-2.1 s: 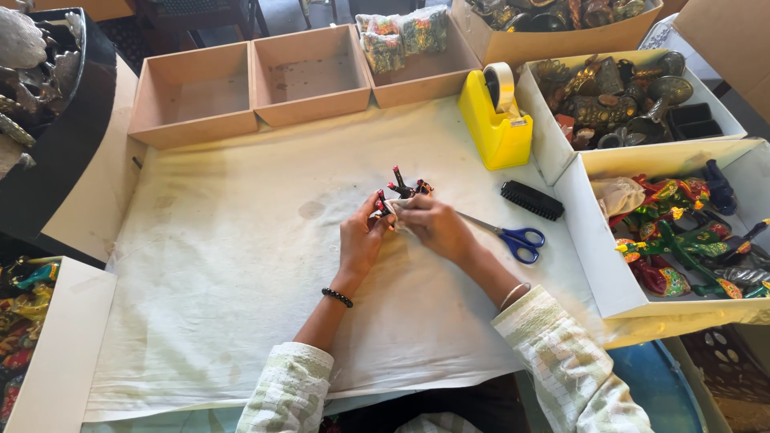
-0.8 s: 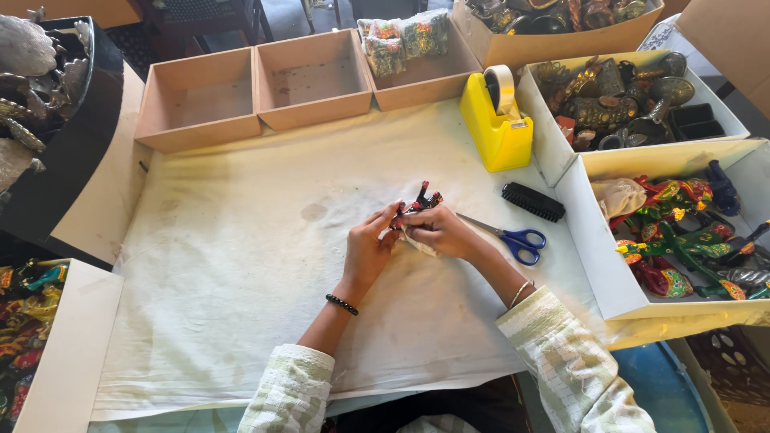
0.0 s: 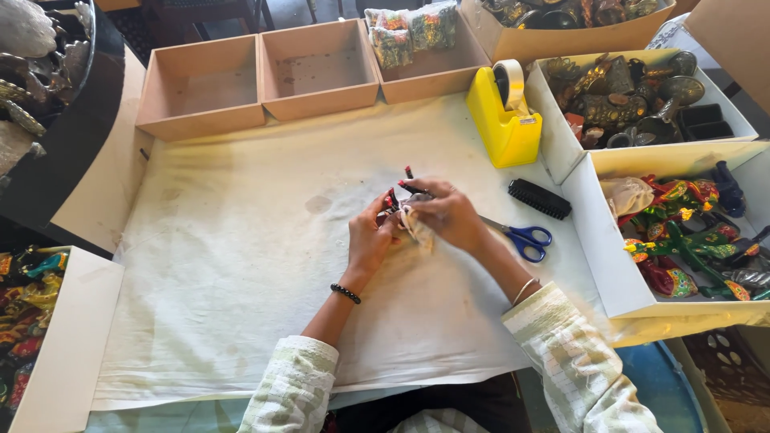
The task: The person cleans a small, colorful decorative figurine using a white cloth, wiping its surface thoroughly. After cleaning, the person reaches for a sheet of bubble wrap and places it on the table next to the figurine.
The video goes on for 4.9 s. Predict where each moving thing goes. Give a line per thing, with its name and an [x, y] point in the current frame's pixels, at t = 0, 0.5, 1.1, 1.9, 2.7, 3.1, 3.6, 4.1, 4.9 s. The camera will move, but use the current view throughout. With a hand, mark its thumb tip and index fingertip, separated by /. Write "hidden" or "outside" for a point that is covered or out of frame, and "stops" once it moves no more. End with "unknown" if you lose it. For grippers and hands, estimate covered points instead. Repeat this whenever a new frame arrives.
small black and red painted animal figurine: [398, 202] [407, 204] [405, 204] [402, 198] [407, 211] [413, 222] [414, 219] [419, 217] [405, 206]
small white cleaning cloth: [415, 223] [430, 208] [428, 209] [414, 222] [425, 223] [436, 210] [420, 202] [430, 193] [428, 230]
left hand: [396, 214]/[392, 189] [401, 216]/[392, 189] [403, 213]/[389, 190] [400, 225]/[392, 197] [394, 225]/[394, 213] [393, 236]/[402, 227] [402, 231]/[398, 223] [410, 239]/[405, 227] [408, 236]/[401, 226]
right hand: [417, 211]/[411, 201] [434, 197]/[428, 187] [436, 196]/[430, 185] [420, 213]/[404, 200] [421, 210]/[409, 193] [431, 187]/[433, 181] [423, 211]/[415, 199] [441, 183]/[432, 173] [442, 212]/[427, 180]

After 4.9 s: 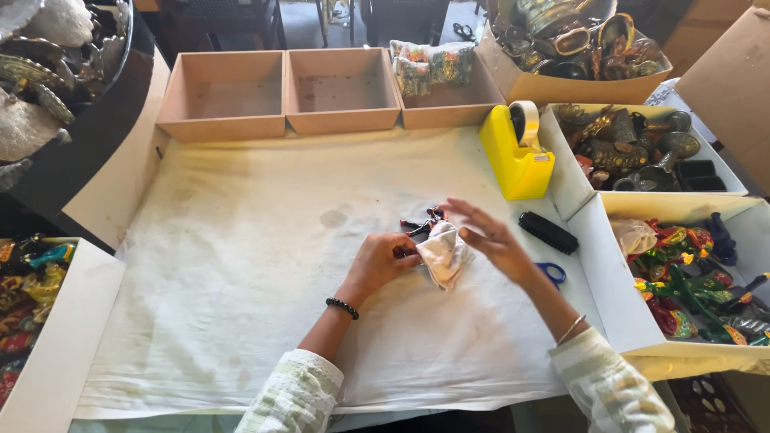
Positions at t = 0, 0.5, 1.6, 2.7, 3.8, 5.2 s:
small black and red painted animal figurine: [420, 230] [417, 230] [459, 241] [459, 241] [459, 241] [434, 183]
small white cleaning cloth: [443, 254] [440, 256] [455, 162] [442, 184] [455, 195] [442, 234]
left hand: [421, 258]/[414, 249] [419, 259]/[415, 245] [436, 149]/[426, 144] [432, 160]/[444, 151] [446, 194]/[467, 169] [413, 193]/[425, 170]
right hand: [459, 237]/[445, 206] [446, 248]/[439, 224] [475, 154]/[485, 146] [463, 182]/[459, 178] [469, 196]/[453, 158] [421, 190]/[424, 177]

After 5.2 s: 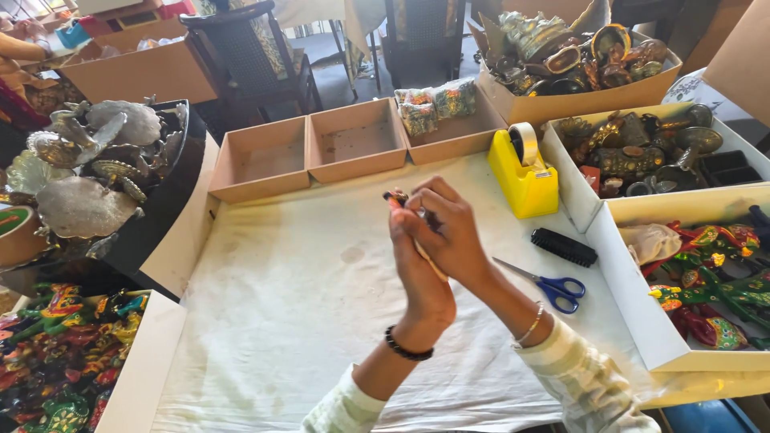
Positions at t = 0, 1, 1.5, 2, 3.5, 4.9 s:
small black and red painted animal figurine: [415, 212] [426, 257] [426, 260] [416, 282] [434, 274] [414, 267]
small white cleaning cloth: [428, 257] [447, 249] [449, 256] [429, 289] [448, 271] [418, 246]
left hand: [399, 223]/[411, 201] [402, 256]/[394, 246] [432, 274]/[415, 254] [436, 296]/[389, 233] [446, 296]/[422, 246] [420, 263]/[412, 251]
right hand: [398, 219]/[401, 208] [436, 223]/[449, 240] [437, 226]/[454, 245] [408, 258]/[408, 254] [433, 244]/[433, 244] [427, 262]/[418, 244]

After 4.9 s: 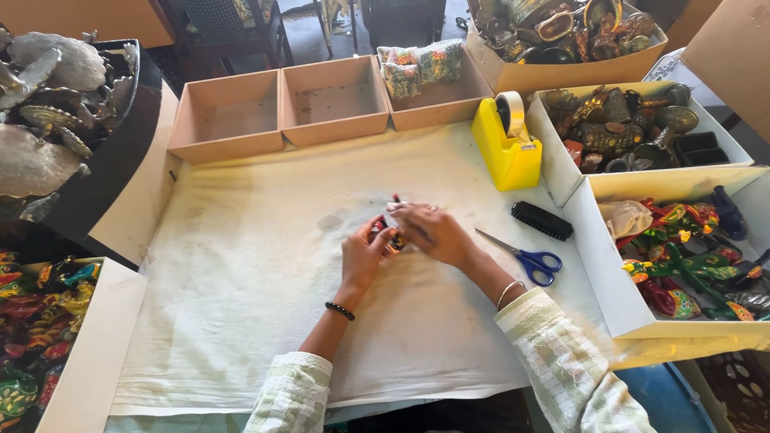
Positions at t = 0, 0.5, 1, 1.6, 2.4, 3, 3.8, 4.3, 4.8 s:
small black and red painted animal figurine: [389, 233] [377, 234] [387, 221] [384, 223] [379, 218] [412, 216] [395, 228] [399, 228] [392, 232]
small white cleaning cloth: [395, 213] [406, 211] [407, 211] [390, 206] [396, 207] [413, 209] [399, 205] [408, 234] [398, 205]
left hand: [395, 230]/[388, 217] [388, 229]/[389, 223] [389, 240]/[388, 216] [391, 231]/[387, 212] [376, 222]/[379, 214] [389, 233]/[391, 232] [383, 232]/[382, 209] [387, 228]/[389, 212] [386, 225]/[389, 232]
right hand: [404, 230]/[395, 210] [404, 245]/[380, 237] [397, 244]/[355, 225] [398, 234]/[375, 215] [398, 236]/[367, 217] [404, 234]/[367, 213] [404, 243]/[383, 202] [403, 240]/[386, 196] [411, 229]/[378, 211]

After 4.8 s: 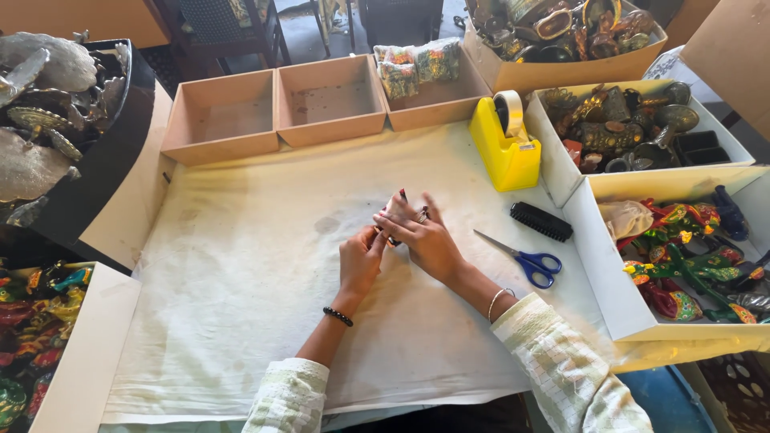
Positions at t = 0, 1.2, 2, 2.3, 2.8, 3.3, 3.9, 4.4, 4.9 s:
small black and red painted animal figurine: [391, 235] [387, 228] [382, 227] [371, 233] [390, 238] [382, 234] [388, 231] [389, 236] [392, 230]
small white cleaning cloth: [397, 208] [398, 215] [420, 186] [383, 216] [400, 217] [393, 206] [402, 216] [408, 222] [404, 202]
left hand: [385, 228]/[388, 235] [379, 231]/[381, 230] [395, 237]/[364, 203] [389, 238]/[338, 197] [395, 248]/[365, 205] [395, 239]/[388, 215] [397, 241]/[393, 220] [400, 241]/[384, 215] [397, 238]/[383, 215]
right hand: [410, 232]/[377, 214] [393, 246]/[386, 214] [428, 204]/[427, 183] [403, 244]/[377, 222] [403, 236]/[385, 210] [402, 246]/[381, 208] [417, 238]/[386, 221] [409, 236]/[394, 211] [418, 232]/[398, 206]

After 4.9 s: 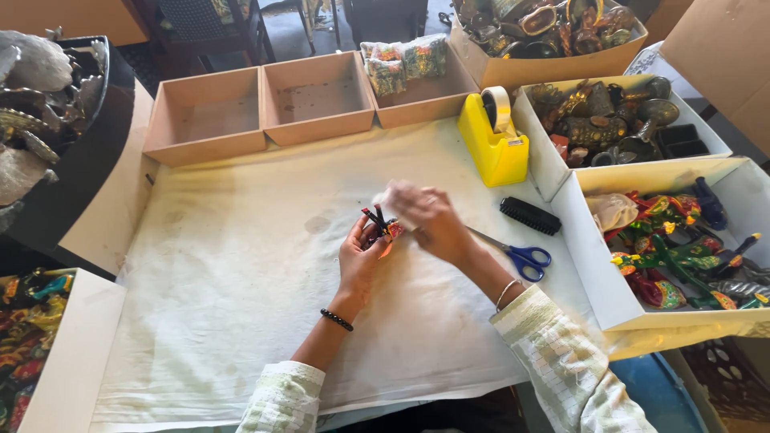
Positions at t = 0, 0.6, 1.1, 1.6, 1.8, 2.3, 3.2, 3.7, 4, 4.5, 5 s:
small black and red painted animal figurine: [381, 229] [380, 237] [380, 228] [374, 229] [372, 226] [380, 230] [375, 228] [378, 230] [371, 238] [383, 247] [377, 240]
small white cleaning cloth: [393, 201] [394, 228] [394, 228] [389, 220] [388, 208] [394, 219] [380, 211] [391, 220] [381, 230] [377, 206] [384, 229]
left hand: [387, 237]/[373, 214] [390, 248]/[368, 212] [387, 240]/[382, 218] [381, 235]/[378, 218] [380, 234]/[377, 219] [385, 239]/[384, 220] [381, 233]/[383, 224] [384, 233]/[383, 224] [366, 228]/[375, 228] [383, 236]/[388, 231] [367, 228]/[376, 225]
right hand: [408, 231]/[387, 204] [398, 240]/[395, 221] [401, 224]/[391, 210] [402, 239]/[381, 215] [395, 243]/[380, 212] [390, 246]/[385, 208] [389, 246]/[378, 206] [399, 239]/[383, 206] [398, 248]/[371, 215] [391, 253]/[377, 207] [403, 238]/[376, 220]

